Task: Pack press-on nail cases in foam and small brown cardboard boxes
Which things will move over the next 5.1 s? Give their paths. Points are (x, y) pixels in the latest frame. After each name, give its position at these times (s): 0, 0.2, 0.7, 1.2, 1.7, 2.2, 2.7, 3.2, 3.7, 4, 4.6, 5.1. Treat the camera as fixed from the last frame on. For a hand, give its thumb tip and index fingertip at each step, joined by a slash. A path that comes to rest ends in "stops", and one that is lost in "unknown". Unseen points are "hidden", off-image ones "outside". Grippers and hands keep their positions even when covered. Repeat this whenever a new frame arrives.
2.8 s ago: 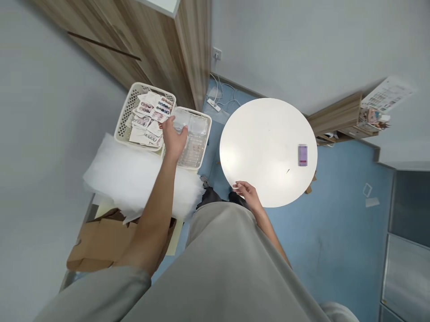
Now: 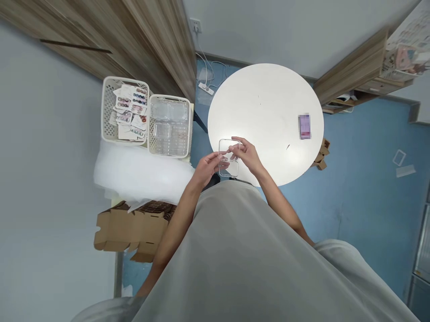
clear plastic nail case: (228, 156) (225, 154) (224, 155) (238, 149) (231, 151) (217, 154) (224, 153) (234, 151) stops
card of pink press-on nails: hidden hidden hidden hidden hidden hidden hidden hidden hidden hidden (127, 113) (136, 126)
left hand: (223, 154)/(226, 153) (219, 153)/(221, 152) (218, 153)/(220, 151) (238, 161)/(242, 154) (229, 151)/(226, 147) (222, 152)/(222, 146) (216, 154)/(214, 148) (182, 160)/(181, 158) (137, 141)/(133, 137) (138, 124)/(134, 120) (133, 112)/(137, 115) (123, 120)/(126, 125)
right hand: (229, 146)/(229, 139) (228, 150)/(228, 148) (229, 151)/(228, 153) (230, 148)/(228, 151) (232, 143)/(232, 147) (216, 158)/(218, 156) (227, 147)/(229, 151) (238, 148)/(240, 148) (180, 135)/(186, 135) (147, 134)/(155, 135) (154, 136)/(158, 138) (155, 137)/(162, 138)

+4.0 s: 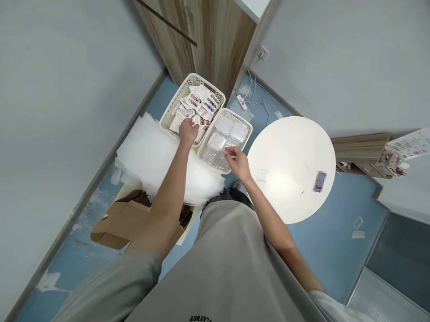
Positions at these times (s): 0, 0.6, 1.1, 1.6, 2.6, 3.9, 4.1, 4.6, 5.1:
clear plastic nail case: (262, 179) (262, 179) (262, 179) (262, 179) (262, 179) (283, 201) (285, 203) (284, 199) (283, 194)
card of pink press-on nails: hidden (192, 111) (208, 134) (261, 181) (260, 185) (281, 204) (283, 204) (282, 199) (282, 195)
left hand: (198, 126)/(195, 119) (198, 113)/(198, 115) (204, 127)/(198, 128) (264, 175)/(258, 171) (258, 187)/(255, 180) (282, 198)/(278, 191) (284, 198)/(280, 195) (281, 194)/(277, 185) (278, 195)/(273, 185)
right hand: (223, 150)/(224, 152) (226, 153)/(225, 154) (229, 156)/(228, 156) (268, 184)/(264, 186) (264, 185)/(262, 187) (289, 205)/(280, 200) (293, 204)/(281, 199) (292, 204)/(283, 195) (290, 204)/(282, 194)

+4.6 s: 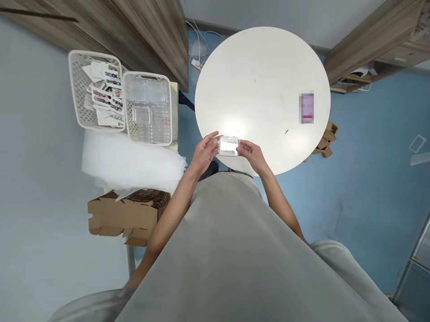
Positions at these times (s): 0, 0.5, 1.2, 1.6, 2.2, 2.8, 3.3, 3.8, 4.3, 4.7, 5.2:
clear plastic nail case: (228, 146) (230, 140) (226, 135) (222, 121) stops
card of pink press-on nails: (228, 147) (230, 142) (226, 135) (222, 121) stops
white foam sheet: (132, 163) (132, 163) (132, 163) (132, 163) (132, 163) (132, 163) (132, 163) (127, 158) (159, 152) (202, 146) (234, 139)
left hand: (219, 140)/(220, 133) (223, 144)/(221, 136) (214, 145)/(213, 140) (210, 160)/(208, 157) (181, 170)/(180, 167) (189, 172)/(165, 162) (183, 174)/(167, 166) (158, 175)/(156, 172) (224, 168)/(234, 161) (259, 167)/(261, 171) (260, 164)/(265, 165)
right hand: (236, 147)/(234, 142) (233, 148)/(235, 142) (227, 139)/(232, 138) (223, 123)/(227, 122) (230, 124)/(231, 123) (208, 167)/(213, 161) (200, 175)/(206, 170) (194, 182)/(200, 177) (220, 166)/(216, 148) (261, 150)/(259, 142) (276, 128)/(274, 136)

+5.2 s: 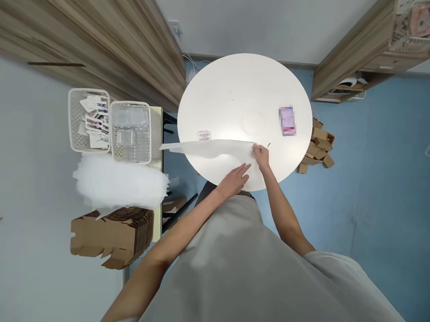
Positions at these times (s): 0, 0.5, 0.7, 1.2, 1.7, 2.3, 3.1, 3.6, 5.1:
clear plastic nail case: (204, 136) (204, 136) (204, 136) (204, 136) (204, 136) (205, 136) (227, 159) (225, 159) hidden
card of pink press-on nails: (204, 136) (204, 136) (204, 136) (204, 136) (204, 136) (205, 136) (228, 159) (225, 159) hidden
white foam sheet: (218, 155) (228, 138) (221, 129) (245, 124) (238, 121) (236, 118) (238, 118) (235, 117) (230, 117)
left hand: (239, 180)/(245, 181) (232, 183)/(238, 184) (226, 177)/(234, 177) (230, 175)/(238, 176) (222, 170)/(229, 169) (209, 140)/(203, 130) (226, 166)/(229, 153) (224, 157)/(222, 155) (222, 157)/(218, 164)
right hand: (254, 143)/(253, 151) (247, 149)/(250, 154) (240, 130)/(242, 139) (257, 145)/(260, 150) (247, 132)/(251, 139) (245, 163)/(250, 166) (247, 168)/(248, 171) (228, 166)/(229, 167) (226, 165)/(225, 158)

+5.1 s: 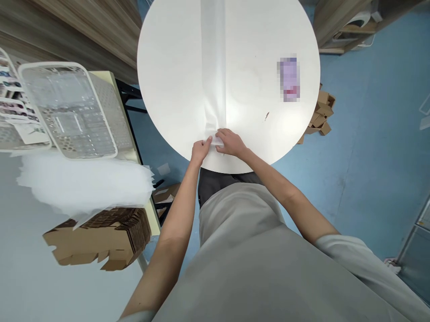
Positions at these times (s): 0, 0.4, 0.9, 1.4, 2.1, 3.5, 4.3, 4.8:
white foam sheet: (214, 80) (215, 85) (210, 84) (202, 85) (210, 82) (213, 93) (215, 103) (211, 103)
left hand: (211, 136)/(208, 146) (216, 141)/(213, 146) (221, 142)/(226, 131) (212, 150)/(215, 136) (209, 131)/(211, 134) (215, 131)/(212, 139) (216, 147)/(220, 133) (214, 132)/(212, 140)
right hand: (217, 146)/(215, 137) (223, 154)/(214, 138) (229, 148)/(216, 140) (227, 144)/(218, 136) (219, 126)/(228, 133) (222, 130)/(227, 133) (225, 145)/(221, 135) (219, 129)/(223, 130)

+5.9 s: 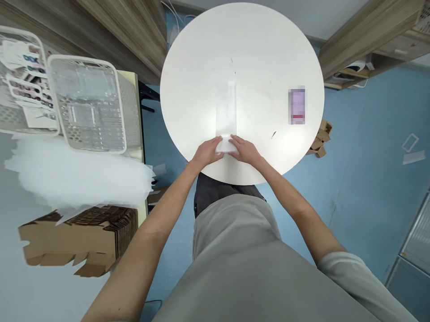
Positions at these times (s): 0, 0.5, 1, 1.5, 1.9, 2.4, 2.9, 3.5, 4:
white foam sheet: (226, 125) (228, 118) (233, 118) (229, 136) (229, 128) (229, 131) (228, 135) (227, 136) (192, 102)
left hand: (223, 153)/(223, 139) (220, 132)/(216, 139) (225, 137)/(232, 125) (227, 153)/(227, 143) (230, 138)/(222, 133) (224, 147)/(232, 133) (226, 140)/(224, 132) (225, 139)/(219, 133) (189, 107)/(183, 100)
right hand: (229, 153)/(228, 141) (229, 128)/(232, 129) (226, 140)/(227, 126) (232, 152)/(229, 145) (233, 134)/(235, 128) (233, 146)/(229, 133) (230, 142)/(231, 142) (234, 138)/(234, 136) (197, 104)/(200, 104)

